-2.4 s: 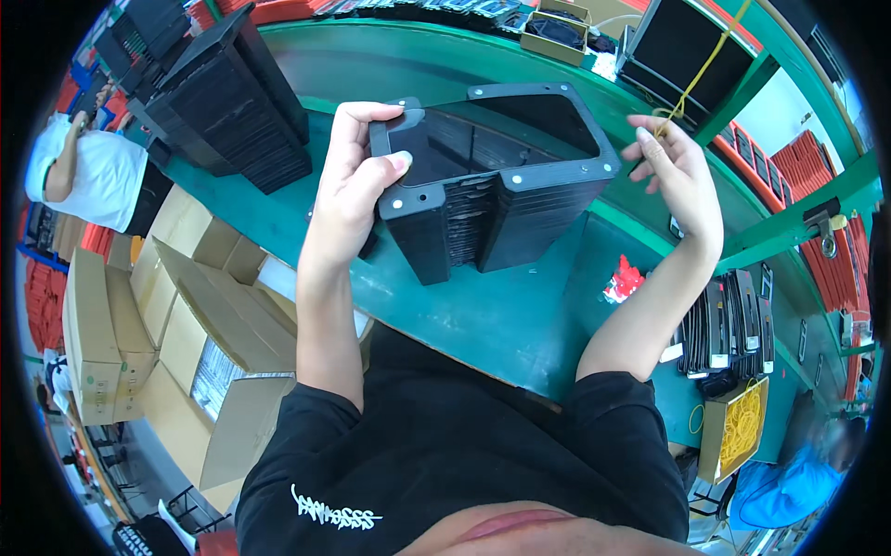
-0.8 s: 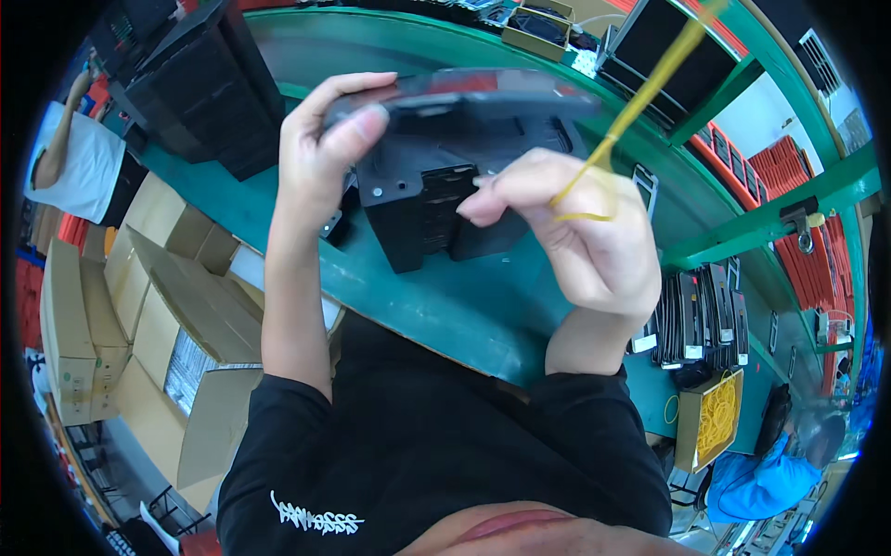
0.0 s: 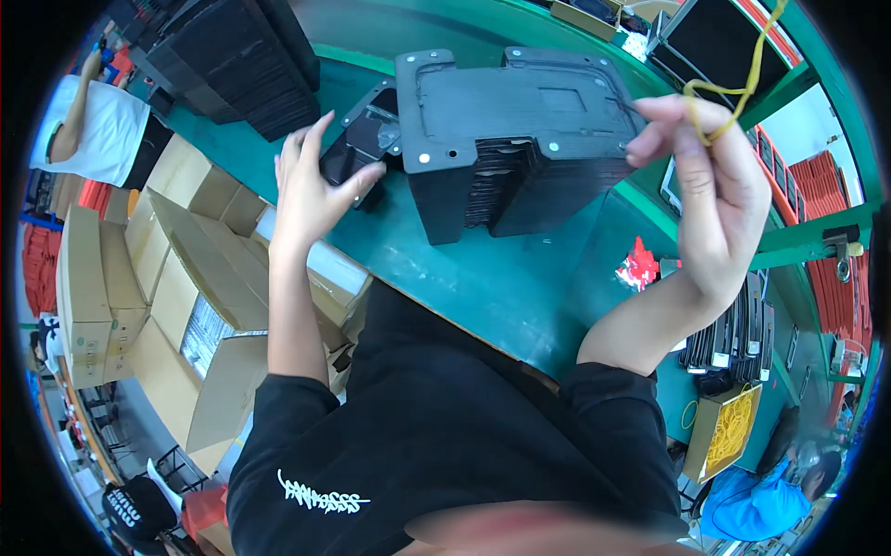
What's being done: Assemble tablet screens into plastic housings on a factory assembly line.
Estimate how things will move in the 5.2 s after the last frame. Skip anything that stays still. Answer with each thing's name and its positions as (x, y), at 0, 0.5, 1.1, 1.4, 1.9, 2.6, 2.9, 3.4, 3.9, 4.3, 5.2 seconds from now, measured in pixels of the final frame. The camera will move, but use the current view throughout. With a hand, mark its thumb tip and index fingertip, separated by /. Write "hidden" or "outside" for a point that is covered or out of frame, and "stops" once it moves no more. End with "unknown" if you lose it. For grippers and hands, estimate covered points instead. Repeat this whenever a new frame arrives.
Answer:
black tray with fitted screen: (373, 132) hidden hidden hidden hidden (336, 146) stops
thin pick tool on yellow rubber cord: (692, 128) (691, 78) (681, 111) stops
silver device housing frame: (672, 181) (672, 181) (664, 163) (623, 140) (653, 129) (545, 85) (517, 95) (513, 100) (531, 97) stops
black screen panel with flex cable: (689, 319) (689, 319) (689, 319) (689, 319) (689, 319) hidden hidden hidden (669, 289) (673, 290) (546, 301)
left hand: (374, 174)/(338, 119) (382, 111)/(380, 90) (364, 123)/(361, 101) (366, 118)/(359, 102) (397, 127)/(386, 97) (402, 95)/(384, 50) (474, 181)/(427, 34) (465, 186)/(452, 77) (424, 297)/(432, 277) (507, 360)/(530, 288) (515, 361)/(544, 285)
right hand: (677, 135)/(641, 109) (708, 94)/(688, 75) (644, 147)/(650, 155) (628, 130)/(631, 128) (667, 146)/(669, 153) (598, 86)/(615, 82) (574, 100)/(592, 104) (565, 94)/(593, 108) (668, 309)/(680, 302) (650, 335)/(671, 312) (645, 277)/(645, 279)

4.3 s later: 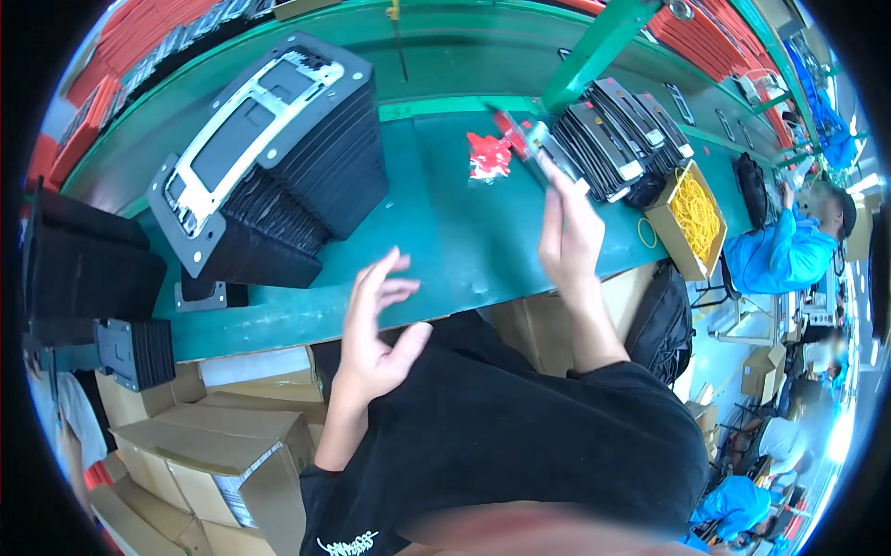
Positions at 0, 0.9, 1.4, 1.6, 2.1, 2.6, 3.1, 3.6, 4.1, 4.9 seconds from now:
black screen panel with flex cable: (536, 149) (393, 286) (248, 311) (173, 343) (282, 146) (197, 50) (260, 73) (253, 108) (249, 114) (250, 137)
left hand: (428, 326)/(394, 255) (427, 325)/(400, 245) (238, 347)/(314, 229) (179, 392)/(267, 222) (226, 344)/(289, 155) (152, 210)/(131, 110) (260, 117)/(212, 52) (259, 147)/(206, 58) (262, 154)/(200, 75) (200, 212)/(180, 172)
right hand: (538, 204)/(539, 169) (490, 162)/(494, 162) (443, 177)/(393, 104) (374, 270)/(255, 218) (351, 253)/(311, 214) (403, 20)/(389, 26) (342, 4)/(341, 22) (302, 62)/(296, 45) (296, 68)/(297, 26) (316, 72)/(287, 52)

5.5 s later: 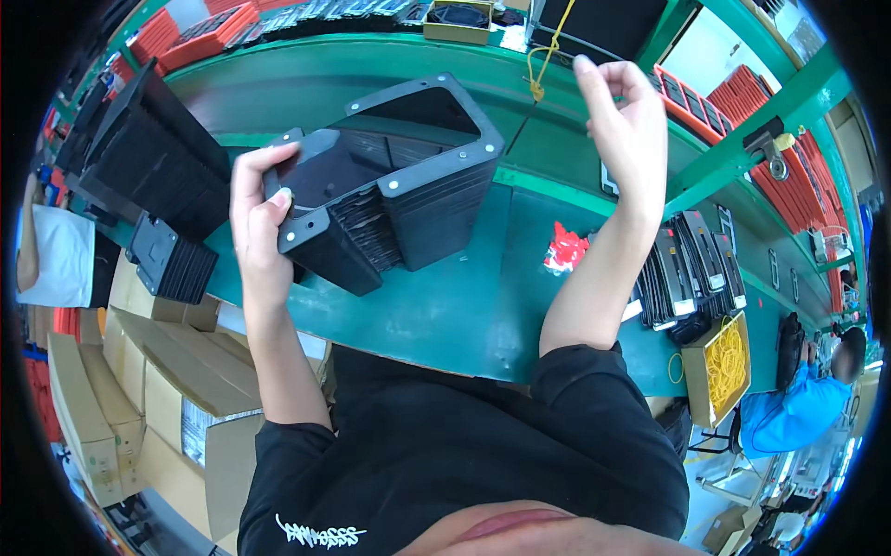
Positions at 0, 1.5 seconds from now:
thin pick tool on yellow rubber cord: (535, 97) (409, 269)
left hand: (275, 194)/(289, 141) (338, 236)/(321, 154)
right hand: (568, 76)/(572, 80) (388, 262)/(361, 251)

